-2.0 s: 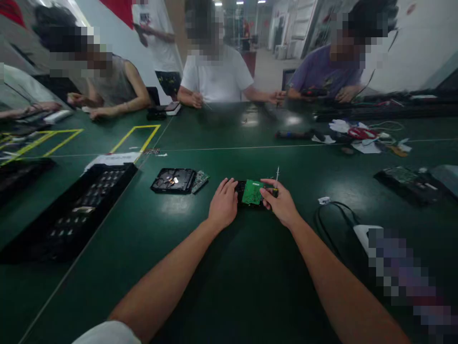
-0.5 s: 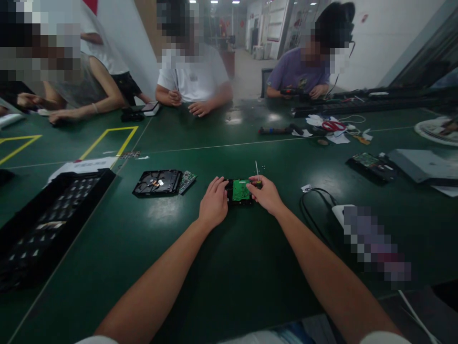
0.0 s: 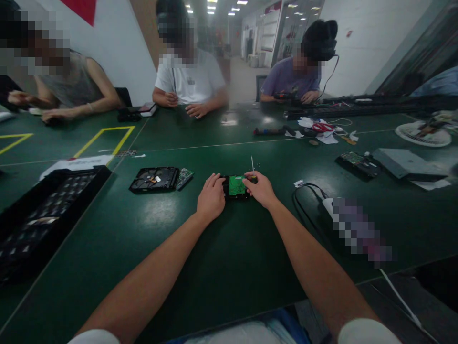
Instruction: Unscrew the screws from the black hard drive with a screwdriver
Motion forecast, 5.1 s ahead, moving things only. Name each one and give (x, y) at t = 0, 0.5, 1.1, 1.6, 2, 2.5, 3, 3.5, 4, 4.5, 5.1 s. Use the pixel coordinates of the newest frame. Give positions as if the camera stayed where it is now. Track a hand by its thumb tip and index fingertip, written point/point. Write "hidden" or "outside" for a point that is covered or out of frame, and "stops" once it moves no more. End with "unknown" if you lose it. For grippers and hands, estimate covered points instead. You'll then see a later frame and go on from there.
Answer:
left hand: (221, 187)/(225, 179) (221, 187)/(225, 178) (221, 188)/(226, 179) (221, 188)/(226, 179) (221, 187)/(225, 177) (221, 188)/(225, 178) (222, 191)/(226, 180) (234, 199)/(232, 185) (234, 200)/(232, 187) stops

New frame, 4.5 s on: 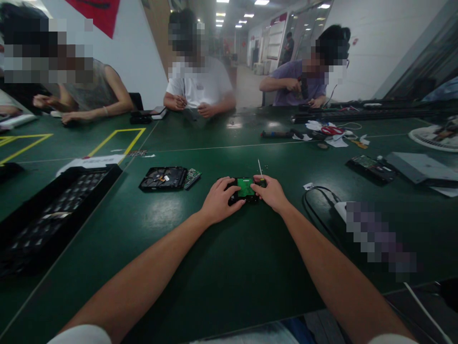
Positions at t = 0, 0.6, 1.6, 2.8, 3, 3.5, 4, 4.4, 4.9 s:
screwdriver with black and yellow handle: (262, 177) (261, 177) (277, 171) (272, 157) (268, 161) (269, 162) (268, 162) (265, 164) (263, 163)
left hand: (242, 200)/(241, 189) (244, 203)/(244, 188) (252, 205)/(252, 190) (251, 205)/(251, 195) stops
right hand: (252, 185)/(253, 176) (251, 185)/(253, 178) (273, 171)/(270, 172) (267, 162)/(267, 164) (266, 166)/(264, 166) (267, 169)/(265, 169) (266, 167)/(266, 168) (265, 171)/(264, 170) (260, 169)/(262, 169)

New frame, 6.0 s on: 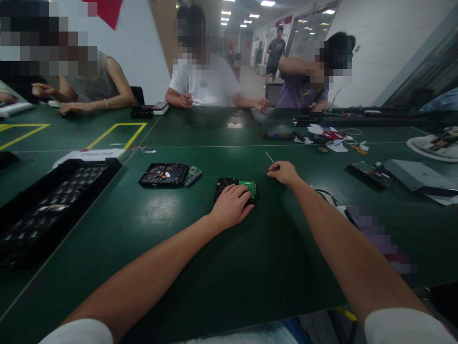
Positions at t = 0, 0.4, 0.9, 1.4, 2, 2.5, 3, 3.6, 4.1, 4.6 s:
screwdriver with black and yellow handle: (276, 165) (281, 165) (278, 165) (273, 172) (270, 177) (272, 176) (272, 176) (274, 175) (275, 175) (267, 177)
left hand: (253, 205)/(252, 195) (253, 205)/(252, 195) (253, 205)/(252, 195) (257, 220)/(253, 209) (252, 223)/(242, 192) (229, 208)/(241, 191) (247, 202)/(236, 195) (238, 201)/(235, 194) (231, 207)/(238, 205) (231, 209)/(232, 188)
right hand: (269, 174)/(270, 171) (273, 171)/(275, 171) (270, 170)/(272, 170) (262, 176)/(263, 175) (259, 182)/(259, 180) stops

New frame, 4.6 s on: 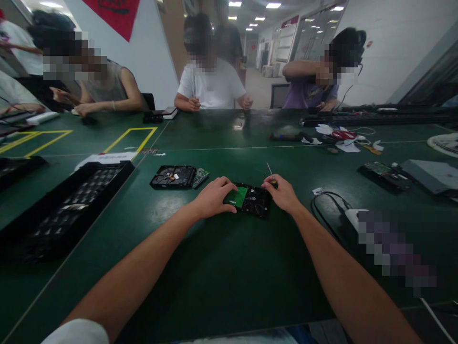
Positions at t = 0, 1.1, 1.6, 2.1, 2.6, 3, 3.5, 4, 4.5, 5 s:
black hard drive with green circuit board: (249, 200) (259, 210) stops
screwdriver with black and yellow handle: (273, 179) (272, 181) (270, 186) (269, 187) (271, 184) (270, 185) (268, 185) (269, 185) (271, 182) (278, 174)
left hand: (237, 211)/(238, 190) (253, 227)/(258, 201) (253, 222)/(256, 199) stops
right hand: (266, 182)/(265, 182) (263, 189)/(263, 189) (262, 192)/(261, 193) (259, 196)/(259, 195) (261, 190)/(261, 191) (260, 191)/(262, 192) (260, 192)/(261, 193) (260, 192)/(262, 192) (261, 189)/(263, 188) (274, 182)/(280, 175)

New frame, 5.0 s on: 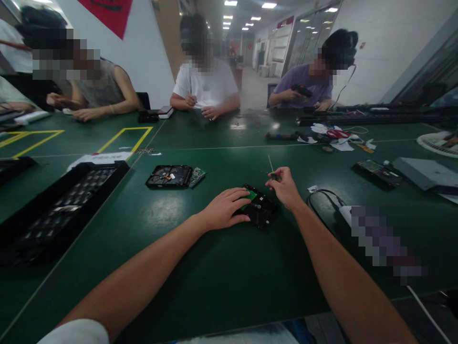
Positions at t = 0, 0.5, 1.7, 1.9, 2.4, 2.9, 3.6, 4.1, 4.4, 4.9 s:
left hand: (250, 221)/(253, 203) (244, 203)/(244, 195) (252, 223)/(255, 197) (252, 224)/(256, 198) (258, 217)/(255, 196) (254, 215)/(255, 196) stops
right hand: (270, 181)/(275, 173) (266, 179)/(276, 180) (278, 166)/(291, 158) (279, 166)/(289, 152) (269, 171)/(278, 153) (265, 174)/(273, 155) (265, 174)/(272, 155) (263, 176)/(270, 158) stops

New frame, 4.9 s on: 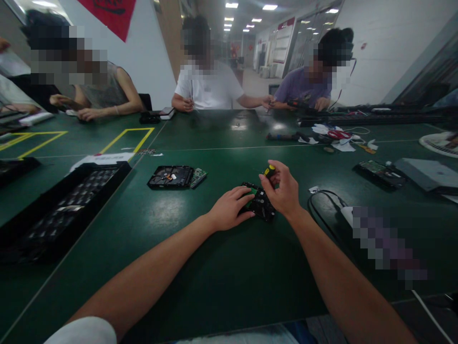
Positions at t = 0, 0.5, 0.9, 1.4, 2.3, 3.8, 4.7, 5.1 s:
screwdriver with black and yellow handle: (266, 177) (267, 177) (268, 174) (262, 168) (264, 170) (263, 174) stops
left hand: (255, 215)/(257, 196) (254, 215)/(256, 196) (254, 216)/(256, 196) (254, 215)/(256, 196) (254, 215)/(256, 196) (253, 215)/(249, 190) stops
right hand: (262, 178)/(269, 161) (263, 177)/(269, 161) (265, 176)/(272, 156) (260, 164)/(260, 154) (268, 167)/(266, 153) (262, 175)/(265, 158) stops

